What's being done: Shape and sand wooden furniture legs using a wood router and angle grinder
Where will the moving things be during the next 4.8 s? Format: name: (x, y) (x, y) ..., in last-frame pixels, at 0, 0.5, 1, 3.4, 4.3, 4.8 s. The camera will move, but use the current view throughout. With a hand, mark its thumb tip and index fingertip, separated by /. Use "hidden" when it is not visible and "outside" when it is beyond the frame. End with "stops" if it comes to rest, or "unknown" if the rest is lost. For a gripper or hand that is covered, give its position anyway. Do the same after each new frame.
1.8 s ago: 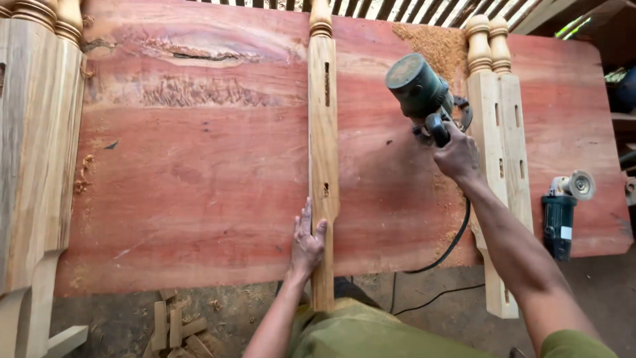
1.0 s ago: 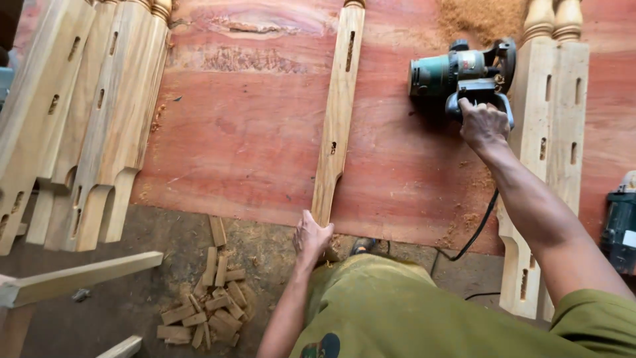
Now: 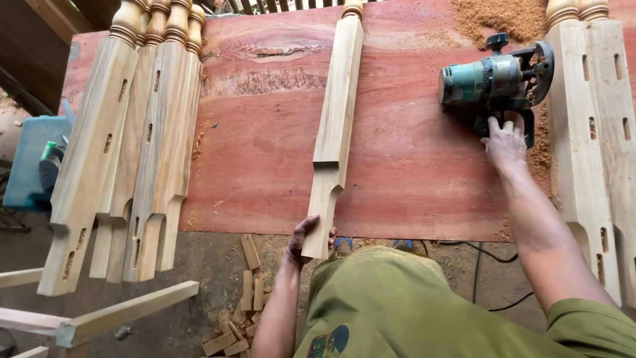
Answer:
wooden furniture leg with turned end: (337, 111) (324, 116) (323, 124) (365, 196) (365, 196) (374, 193)
teal angle grinder: hidden hidden hidden hidden (374, 256) (338, 262)
left hand: (318, 215)/(332, 223) (283, 209)/(311, 216) (284, 210)/(294, 216) (281, 219)/(263, 195) (276, 249)/(260, 209) (225, 219)/(224, 208)
right hand: (482, 140)/(492, 123) (318, 118)/(326, 117) (296, 113)/(303, 119) unknown

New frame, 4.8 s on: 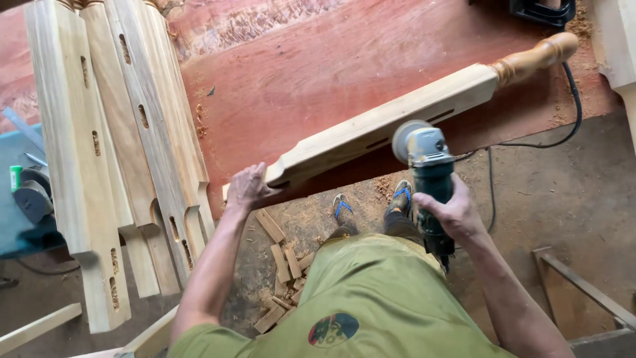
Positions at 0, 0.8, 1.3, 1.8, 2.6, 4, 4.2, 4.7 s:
wooden furniture leg with turned end: (397, 121) (405, 131) (407, 127) (407, 129) (401, 128) (395, 124) (395, 124) (390, 124)
teal angle grinder: (431, 184) (360, 213) (337, 225) (335, 225) (386, 197) (331, 209) (315, 213) (372, 189)
left hand: (268, 188)/(262, 177) (276, 201)/(274, 188) (275, 194)/(274, 183) (274, 199)/(273, 184) (273, 200)/(270, 185) (283, 199)/(265, 185) (284, 199)/(265, 186) (278, 197)/(264, 185)
right hand: (410, 195)/(424, 182) (350, 231)/(360, 209) (321, 241)/(337, 221) (320, 238)/(335, 218) (366, 208)/(382, 193) (316, 225)/(332, 204) (306, 231)/(319, 207) (355, 200)/(371, 186)

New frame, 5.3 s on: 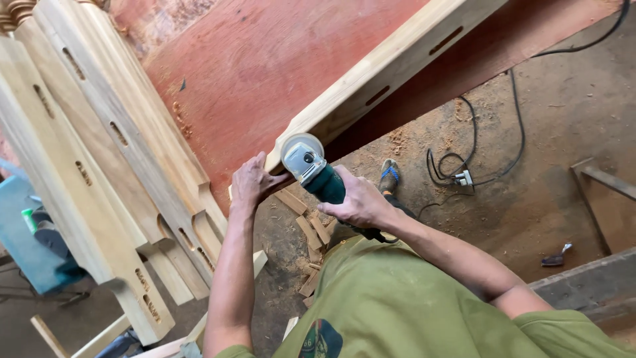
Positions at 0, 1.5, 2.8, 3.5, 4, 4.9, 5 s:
wooden furniture leg with turned end: (384, 70) (404, 71) (408, 60) (395, 64) (394, 63) (404, 63) (403, 66)
teal angle grinder: (326, 184) (432, 126) (446, 104) (498, 64) (437, 93) (465, 91) (451, 102)
left hand: (285, 180)/(264, 171) (288, 189)/(270, 179) (302, 178)/(273, 171) (290, 183)/(265, 176) (288, 181)/(265, 177) (297, 181)/(271, 176) (300, 180)/(271, 178)
right hand: (320, 206)/(329, 177) (426, 146)/(433, 125) (440, 123)/(444, 105) (479, 82)/(491, 66) (434, 110)/(436, 94) (462, 108)/(464, 94) (449, 120)/(451, 100)

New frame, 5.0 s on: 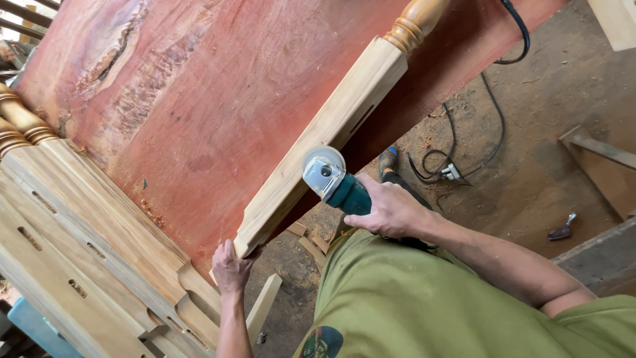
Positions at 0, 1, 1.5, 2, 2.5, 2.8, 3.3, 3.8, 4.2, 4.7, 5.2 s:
wooden furniture leg with turned end: (330, 127) (342, 122) (310, 140) (278, 173) (291, 148) (297, 140) (277, 148) (283, 145) (280, 150) (286, 147) (288, 147)
teal angle grinder: (350, 195) (483, 109) (431, 167) (420, 175) (444, 210) (444, 211) (428, 201) (391, 209) (327, 218) (299, 228) (324, 200)
left hand: (261, 250)/(235, 253) (232, 236)/(222, 238) (256, 230)/(219, 221) (350, 226)/(343, 208) (290, 175)/(267, 152) (291, 176)/(268, 147) (267, 187)/(238, 169) (242, 223)/(221, 210) (245, 228)/(225, 222) stops
right hand: (346, 219)/(354, 187) (462, 124)/(478, 107) (412, 176)/(423, 163) (415, 186)/(425, 172) (424, 211)/(436, 203) (421, 209)/(434, 200) (406, 203)/(420, 195) (370, 223)/(385, 201) (314, 243)/(324, 213) (293, 252)/(301, 219) (312, 224)/(325, 196)

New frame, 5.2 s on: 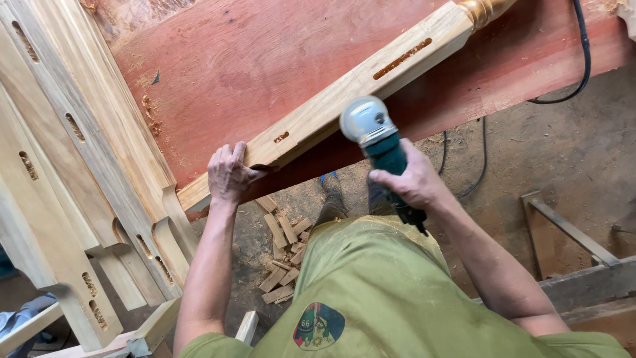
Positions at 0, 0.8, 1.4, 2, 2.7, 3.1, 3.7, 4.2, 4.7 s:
wooden furniture leg with turned end: (350, 95) (345, 92) (343, 90) (337, 90) (339, 90) (334, 93) (333, 104) (334, 103) (325, 104)
teal angle grinder: (386, 155) (343, 171) (383, 151) (370, 150) (359, 153) (432, 109) (486, 85) (402, 136) (487, 90)
left hand: (256, 170)/(243, 153) (263, 168)/(240, 150) (260, 165)/(240, 148) (262, 163)/(240, 148) (263, 164)/(240, 149) (262, 166)/(240, 149) (269, 170)/(244, 149) (272, 170)/(246, 149) (265, 169)/(244, 147)
right hand: (367, 174)/(382, 153) (334, 192)/(344, 164) (364, 169)/(380, 148) (353, 169)/(369, 147) (351, 174)/(360, 149) (417, 127)/(429, 109) (468, 98)/(481, 89) (399, 155)/(403, 132) (465, 102)/(479, 90)

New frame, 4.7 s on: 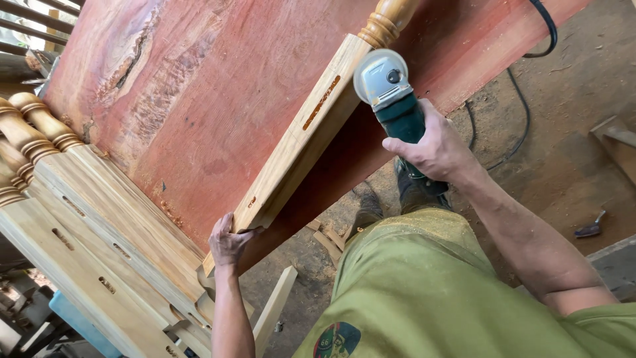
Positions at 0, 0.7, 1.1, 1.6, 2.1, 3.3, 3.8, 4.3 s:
wooden furniture leg with turned end: (300, 146) (293, 147) (294, 152) (319, 142) stops
teal angle grinder: (402, 120) (364, 149) (446, 73) (457, 154) (479, 167) hidden hidden hidden
left hand: (259, 231)/(236, 219) (256, 231)/(235, 218) (252, 228)/(235, 226) (365, 245)/(351, 226) (440, 222)/(439, 198) (329, 127)/(295, 162) (319, 158)/(302, 128) (247, 234)/(241, 230)
right hand: (379, 145)/(399, 118) (354, 171)/(365, 145) (422, 95)/(436, 69) (450, 153)/(447, 144) (501, 122)/(462, 129) unknown

